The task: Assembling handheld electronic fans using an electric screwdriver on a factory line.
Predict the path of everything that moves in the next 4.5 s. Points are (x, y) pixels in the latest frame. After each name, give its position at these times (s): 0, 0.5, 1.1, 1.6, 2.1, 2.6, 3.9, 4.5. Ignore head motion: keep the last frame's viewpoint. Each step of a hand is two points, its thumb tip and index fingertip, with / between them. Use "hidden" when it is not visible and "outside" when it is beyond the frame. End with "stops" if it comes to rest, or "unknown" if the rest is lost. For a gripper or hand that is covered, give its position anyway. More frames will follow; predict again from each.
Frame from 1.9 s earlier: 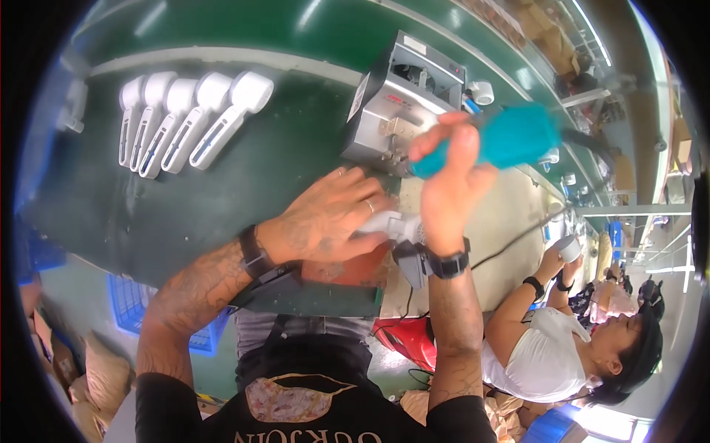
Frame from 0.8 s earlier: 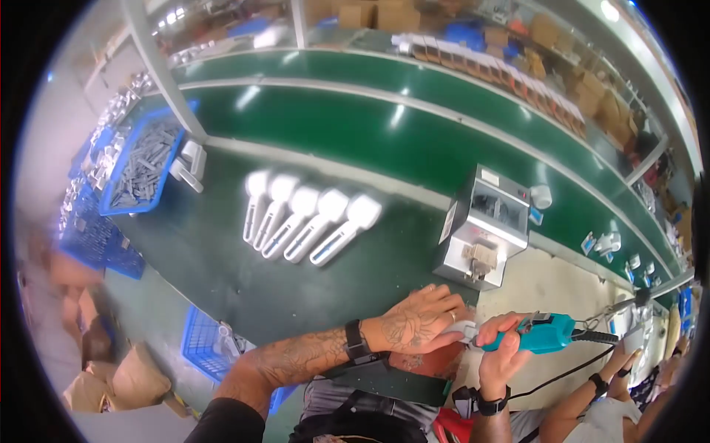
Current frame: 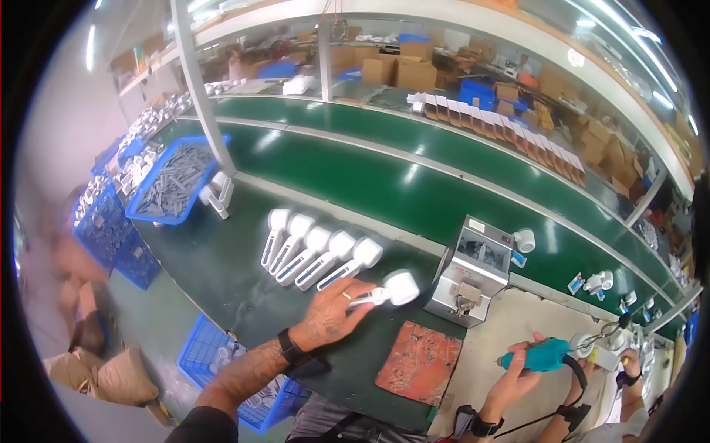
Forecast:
teal electric screwdriver: (538, 357) (519, 364) (501, 350) stops
white handheld fan: (384, 292) (378, 276) (364, 258) (360, 261) (361, 260) (364, 259) (338, 257) (338, 257)
left hand: (371, 308)/(374, 288) (372, 292)/(370, 274) (367, 275)/(367, 251) (374, 281)/(380, 254) (370, 279)/(376, 250) (365, 280)/(371, 252) (389, 300)/(397, 273) (390, 308)/(399, 281)
right hand: (522, 350)/(537, 335) (497, 379)/(524, 362) (461, 406)/(471, 398) (469, 403)/(477, 399) (469, 404)/(473, 400) (465, 405)/(468, 401) (451, 410)/(459, 405) (452, 409)/(459, 404)

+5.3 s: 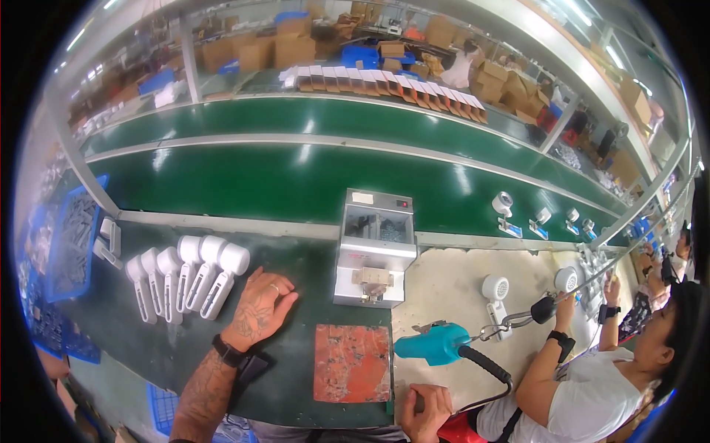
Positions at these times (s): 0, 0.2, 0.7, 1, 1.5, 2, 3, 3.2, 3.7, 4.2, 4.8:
left hand: (291, 296)/(284, 296) (291, 294)/(284, 296) (284, 290)/(282, 289) (286, 289)/(286, 290) (291, 296)/(286, 292) (289, 298)/(285, 292) (290, 295)/(280, 294) (286, 292)/(280, 281) (292, 295)/(288, 281) (294, 295)/(286, 293) (294, 298)/(287, 293)
right hand: (414, 391)/(416, 386) (414, 391)/(416, 385) (413, 392)/(416, 387) (413, 392)/(416, 387) (413, 392)/(416, 387) (412, 393)/(413, 389) (411, 392)/(412, 389) (409, 392)/(412, 389) (412, 391)/(413, 389) outside unknown

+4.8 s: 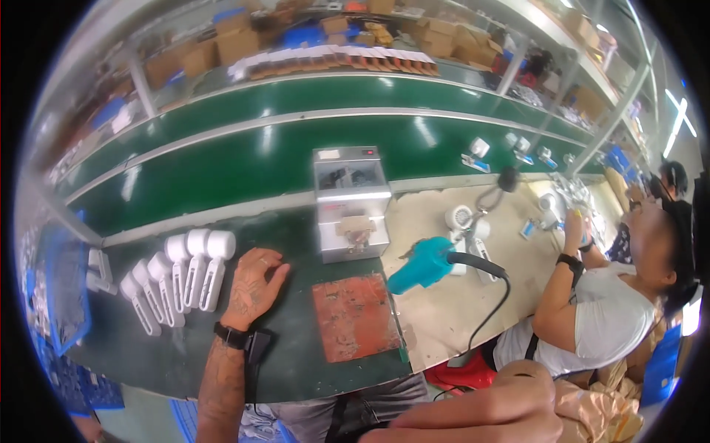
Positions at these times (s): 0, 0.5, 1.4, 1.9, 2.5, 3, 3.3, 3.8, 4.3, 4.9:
teal electric screwdriver: (423, 265) (423, 265) (471, 338) (454, 304) (468, 311) (384, 190) (366, 191) (404, 252) (409, 244) (416, 224)
white handheld fan: (458, 237) (458, 237) (454, 247) (440, 274) (376, 305) (368, 299) (362, 301) (366, 300) (369, 298) (375, 295)
left hand: (281, 269)/(274, 267) (275, 254)/(269, 254) (448, 244)/(439, 228) (423, 285)/(420, 266) (378, 314)/(374, 296) (375, 315)/(368, 292) (378, 316)/(371, 289) (373, 316)/(367, 291) (376, 317)/(369, 287) (370, 312)/(370, 281)
right hand: outside (430, 338)/(451, 316) (438, 362)/(439, 331) (425, 327)/(426, 308) (486, 322)/(442, 296) (384, 179)/(362, 180) (362, 186)/(349, 193) (403, 262)/(387, 239) (395, 262)/(385, 254) (395, 235)/(381, 225)

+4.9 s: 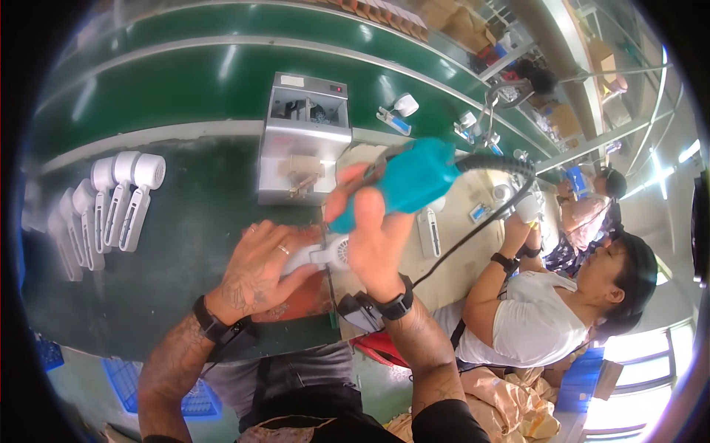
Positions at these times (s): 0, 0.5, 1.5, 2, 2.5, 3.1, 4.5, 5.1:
teal electric screwdriver: (397, 186) (365, 128) (398, 238) (396, 226) (454, 314) (387, 320) (436, 246) (354, 134)
white handheld fan: (319, 256) (321, 251) (317, 254) (313, 250) (267, 273) (153, 226) stops
white handheld fan: (429, 227) (429, 227) (429, 227) (429, 227) (429, 227) (429, 227) (317, 254) (308, 260)
left hand: (307, 271)/(312, 236) (308, 269)/(308, 240) (302, 265)/(313, 239) (304, 264)/(316, 231) (243, 289)/(244, 271) (384, 232)/(375, 208) (309, 263)/(309, 242) (313, 276)/(315, 243)
right hand: (362, 192)/(341, 175) (340, 122)/(322, 123) (376, 257)/(352, 217) (358, 246)/(343, 232) (435, 338)/(390, 299) (362, 348)/(352, 314) (437, 257)/(382, 212) (329, 135)/(311, 137)

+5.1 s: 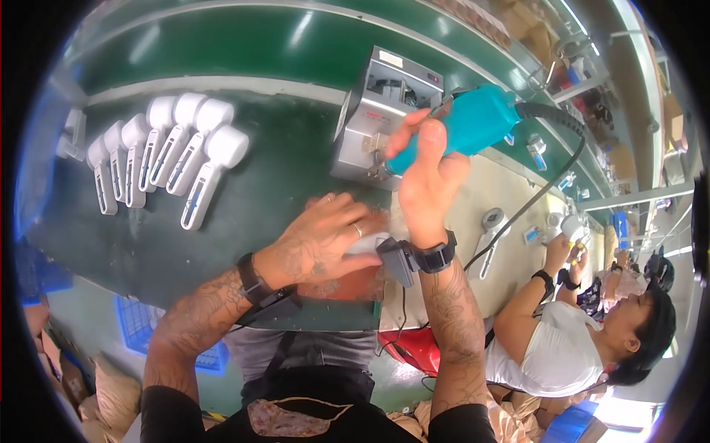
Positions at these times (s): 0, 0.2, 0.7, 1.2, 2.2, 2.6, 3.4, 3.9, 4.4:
teal electric screwdriver: (457, 128) (483, 186) (477, 214) (468, 203) (488, 251) (475, 240) (492, 300) (476, 307) (468, 305)
white handheld fan: (372, 243) (384, 243) (380, 246) (378, 243) (380, 242) (378, 236) (378, 284) (253, 198) (241, 179)
left hand: (369, 260)/(380, 227) (369, 258)/(378, 225) (368, 260)/(377, 228) (371, 257)/(376, 223) (366, 247)/(381, 224) (364, 243)/(378, 217) (342, 282)/(353, 265) (236, 216)/(229, 191) (228, 199)/(222, 178)
right hand: (434, 122)/(409, 118) (461, 180)/(429, 158) (455, 219)/(428, 194) (439, 204)/(418, 194) (476, 265)/(440, 215) (459, 252)/(428, 216) (481, 319)/(446, 271) (464, 332)/(434, 283) (453, 329)/(425, 282)

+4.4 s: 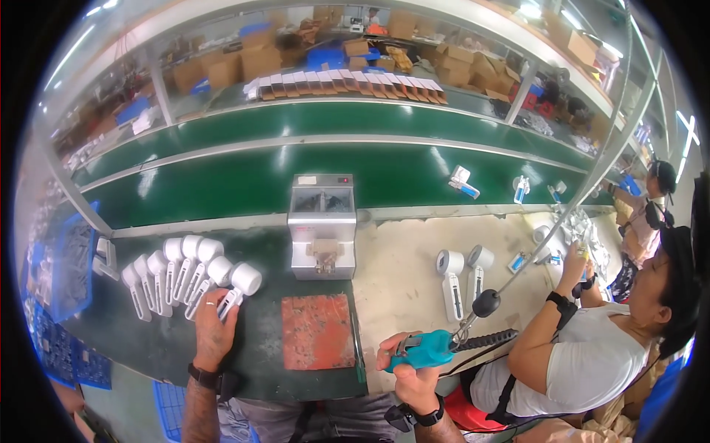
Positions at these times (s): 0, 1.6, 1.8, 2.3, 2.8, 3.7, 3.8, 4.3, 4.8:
teal electric screwdriver: (422, 350) (452, 375) (455, 357) (388, 238) (343, 223) (372, 273) (373, 272) (357, 211) (375, 260)
white handheld fan: (450, 282) (446, 287) (388, 310) (344, 323) (337, 322) (341, 323) (342, 322) (333, 323) (345, 320)
left hand: (233, 309)/(225, 295) (436, 291)/(428, 282) (379, 314)/(374, 303) (343, 337)/(341, 315) (341, 337)/(338, 313) (340, 336)/(337, 311) (341, 335)/(338, 310) (339, 333)/(337, 311) (335, 331)/(337, 306)
right hand: (397, 371)/(384, 342) (419, 397)/(408, 365) (425, 375)/(414, 347) (372, 232)/(358, 225) (325, 227)/(323, 230) (343, 283)/(347, 282) (344, 281)/(348, 282) (335, 210)/(331, 212) (350, 255)/(342, 252)

